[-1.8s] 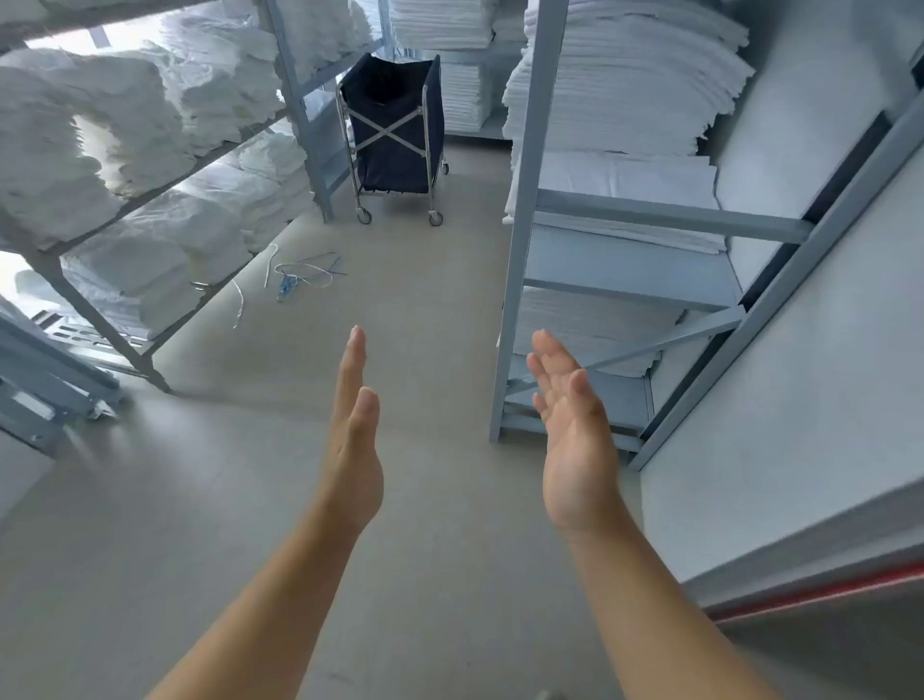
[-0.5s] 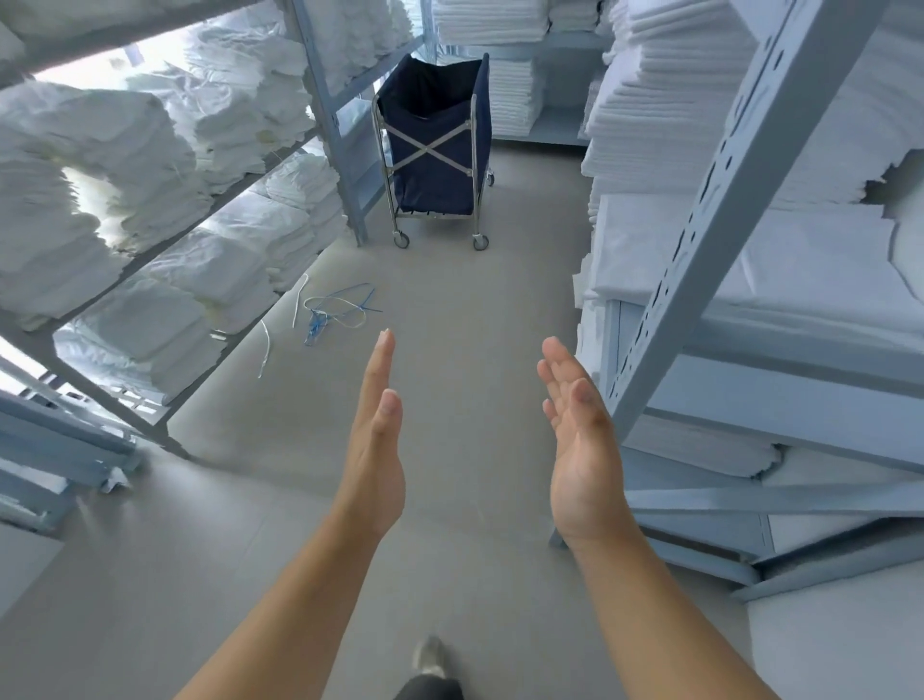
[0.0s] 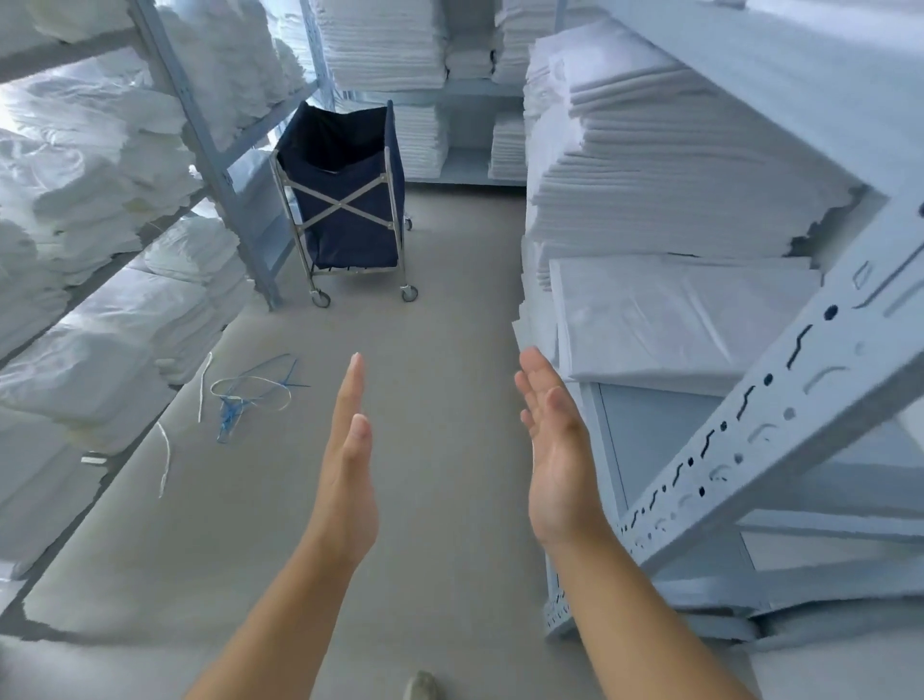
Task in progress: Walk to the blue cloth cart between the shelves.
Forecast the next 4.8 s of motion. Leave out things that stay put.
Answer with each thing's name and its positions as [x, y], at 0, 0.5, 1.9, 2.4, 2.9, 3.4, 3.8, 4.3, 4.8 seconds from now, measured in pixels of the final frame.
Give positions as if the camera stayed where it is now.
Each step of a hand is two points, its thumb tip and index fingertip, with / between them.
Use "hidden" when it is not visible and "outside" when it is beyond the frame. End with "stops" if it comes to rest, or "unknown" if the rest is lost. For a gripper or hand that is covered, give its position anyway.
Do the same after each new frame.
left hand: [360, 413]/[363, 355] [360, 256]/[367, 232] [401, 75]/[405, 65] [412, 66]/[415, 61] [435, 47]/[435, 45] [445, 44]/[446, 43] [442, 26]/[444, 24] [443, 25]/[445, 21] [452, 15]/[452, 16]
right hand: [543, 385]/[522, 344] [473, 253]/[475, 240] [449, 58]/[456, 63] [451, 46]/[457, 51] [471, 33]/[474, 39] [477, 34]/[480, 36] [470, 18]/[471, 20] [468, 20]/[470, 21] [475, 13]/[475, 15]

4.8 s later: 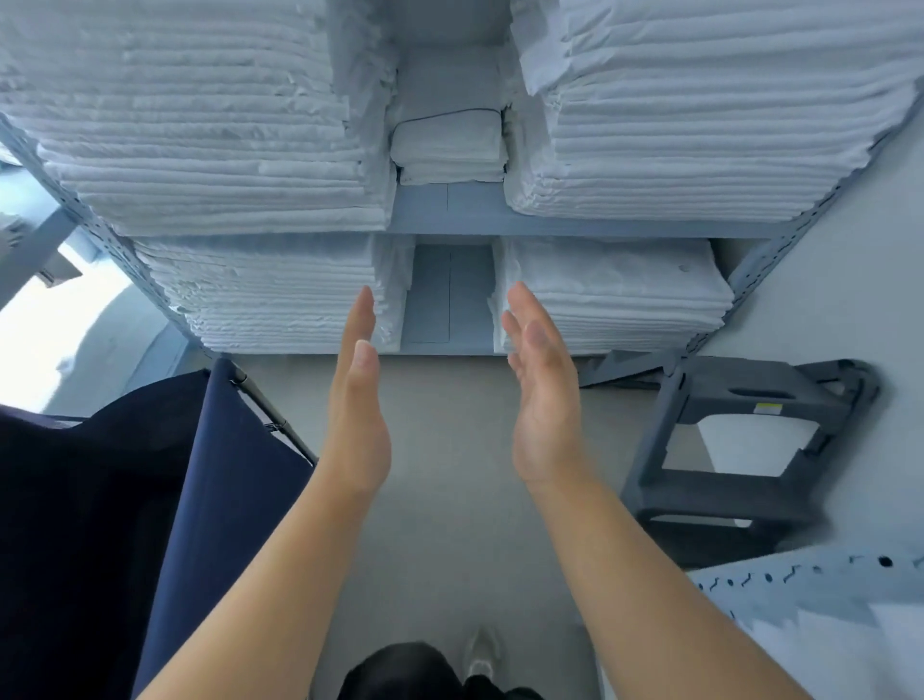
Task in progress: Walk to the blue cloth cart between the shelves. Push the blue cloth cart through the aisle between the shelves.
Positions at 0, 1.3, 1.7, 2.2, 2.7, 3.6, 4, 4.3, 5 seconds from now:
blue cloth cart: [130, 534] [130, 534] [130, 534] [130, 534] [130, 534] [125, 665] [136, 690] outside outside
left hand: [369, 328]/[374, 283] [169, 98]/[149, 108] [126, 104]/[89, 142] outside outside [172, 377]/[208, 402] [180, 409]/[216, 434] [180, 421]/[219, 447] [153, 474]/[195, 508]
right hand: [525, 317]/[513, 278] [228, 66]/[211, 77] [162, 74]/[133, 92] [5, 112]/outside outside outside outside outside outside

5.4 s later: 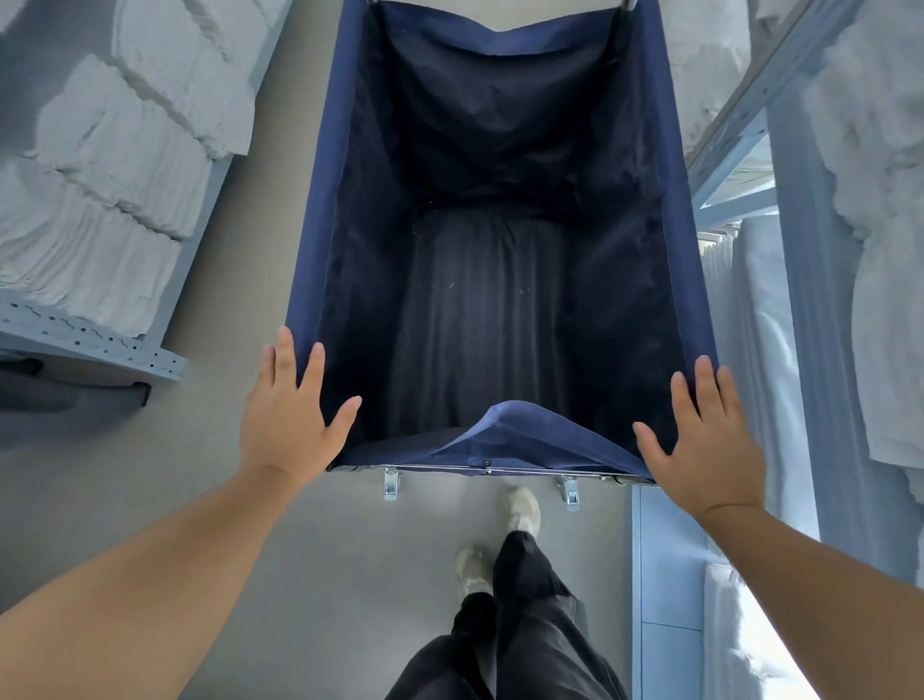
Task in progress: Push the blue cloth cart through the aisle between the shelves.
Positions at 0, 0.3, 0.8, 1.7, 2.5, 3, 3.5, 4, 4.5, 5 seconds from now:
blue cloth cart: [491, 257] [493, 235] [494, 195] [493, 135] [483, 77] [482, 48] [481, 15] outside outside outside
left hand: [351, 397]/[313, 352] [348, 362]/[313, 323] [353, 309]/[324, 270] [386, 214]/[339, 177] [373, 123]/[335, 101] [373, 84]/[335, 62] [377, 43]/[341, 22] [384, 5]/outside outside outside
right hand: [641, 421]/[676, 381] [632, 391]/[666, 357] [628, 329]/[661, 300] [612, 236]/[646, 204] [586, 148]/[619, 131] [577, 109]/[610, 92] [574, 60]/[605, 47] [572, 18]/[601, 1] outside outside

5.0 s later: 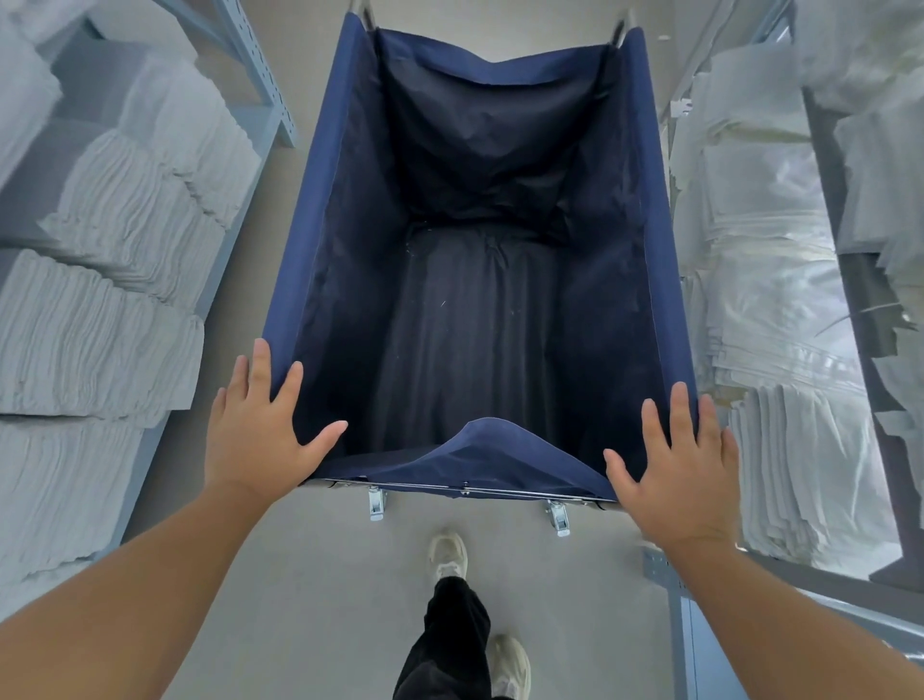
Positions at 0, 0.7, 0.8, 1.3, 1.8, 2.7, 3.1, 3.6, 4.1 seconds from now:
blue cloth cart: [481, 277] [468, 200] [467, 192] [465, 140] [472, 96] [464, 24] outside outside outside
left hand: [339, 417]/[295, 371] [342, 319]/[302, 281] [343, 306]/[304, 270] [346, 243]/[307, 217] [345, 211]/[308, 172] [347, 126]/[315, 93] [350, 83]/[322, 57] [359, 49]/[334, 25] [376, 11]/outside
right hand: [616, 450]/[653, 411] [588, 356]/[629, 327] [584, 342]/[626, 315] [574, 285]/[613, 262] [570, 232]/[605, 217] [547, 146]/[583, 146] [537, 109]/[574, 115] [535, 79]/[573, 88] [545, 45]/[580, 48]

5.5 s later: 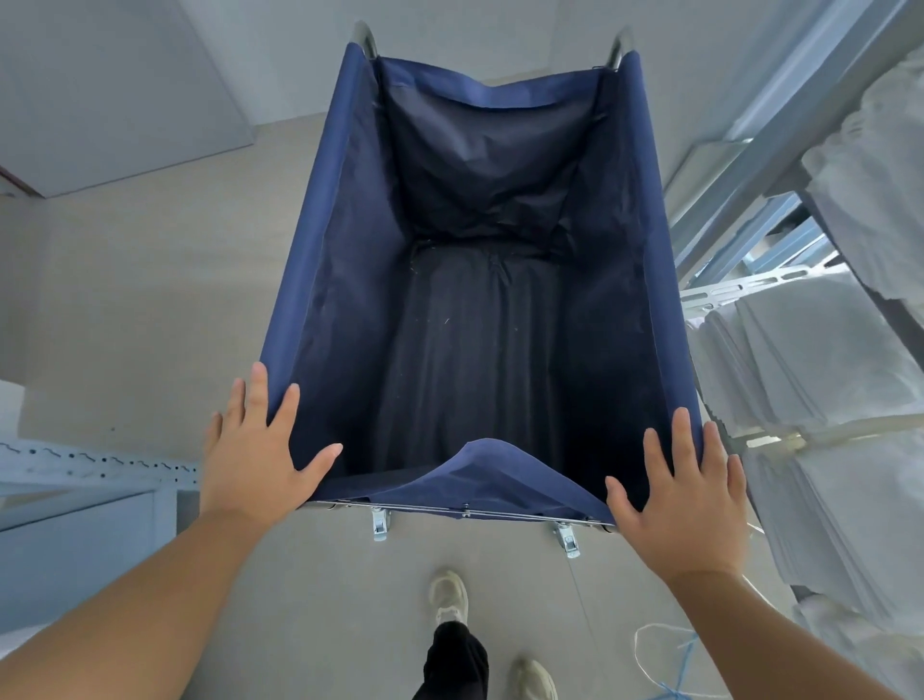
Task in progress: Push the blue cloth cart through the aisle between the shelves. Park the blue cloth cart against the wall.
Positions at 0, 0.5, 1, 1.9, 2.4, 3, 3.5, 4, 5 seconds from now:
blue cloth cart: [484, 292] [489, 219] [508, 140] [521, 69] [520, 21] outside outside outside outside
left hand: [334, 441]/[289, 398] [356, 341]/[316, 307] [390, 255]/[347, 231] [413, 182]/[375, 149] [429, 120]/[388, 111] [442, 73]/[404, 68] [460, 42]/[422, 37] [481, 5]/[439, 15] outside
right hand: [618, 479]/[659, 445] [610, 380]/[650, 357] [620, 276]/[653, 263] [626, 182]/[655, 166] [623, 131]/[651, 123] [622, 82]/[648, 70] [631, 36]/[654, 33] [641, 5]/[659, 6] outside

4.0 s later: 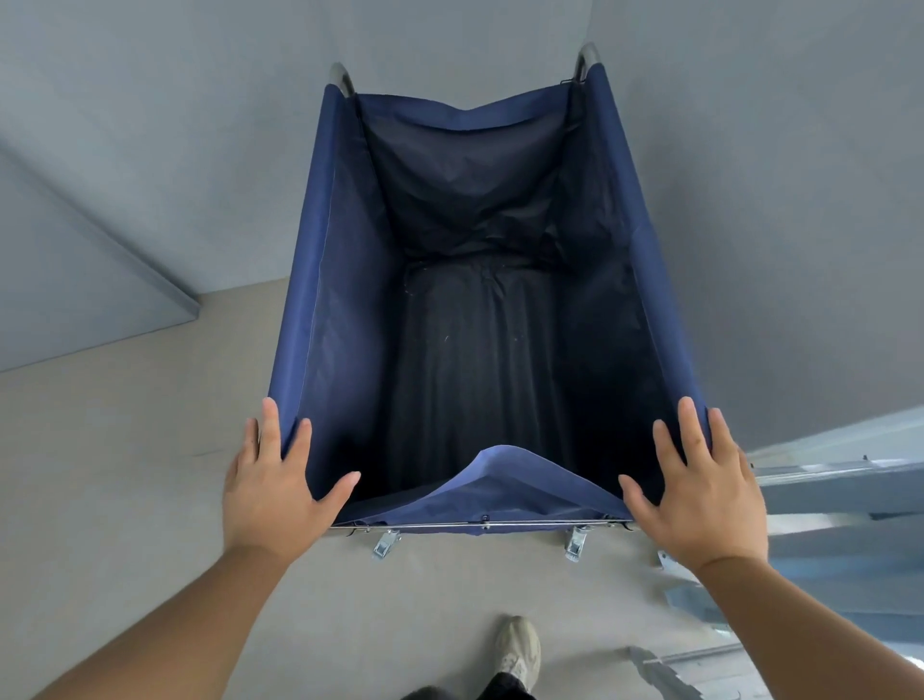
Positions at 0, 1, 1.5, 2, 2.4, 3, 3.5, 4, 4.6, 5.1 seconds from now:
blue cloth cart: [481, 310] [490, 226] [506, 220] [535, 193] [538, 178] [534, 170] [518, 182] [525, 195] [518, 205] [514, 212]
left hand: [352, 463]/[304, 431] [403, 385]/[357, 379] [628, 308]/[613, 248] [698, 277]/[712, 232] [702, 257]/[713, 212] [691, 249]/[708, 203] [689, 256]/[704, 206] [543, 296]/[505, 243] [423, 341]/[368, 311] [426, 347]/[372, 313]
right hand: [629, 475]/[666, 438] [662, 367]/[695, 332] [650, 350]/[712, 304] [649, 325]/[713, 302] [656, 307]/[720, 279] [651, 292]/[712, 270] [650, 303]/[712, 272] [663, 297]/[688, 248] [655, 299]/[675, 249] [653, 299]/[676, 253]

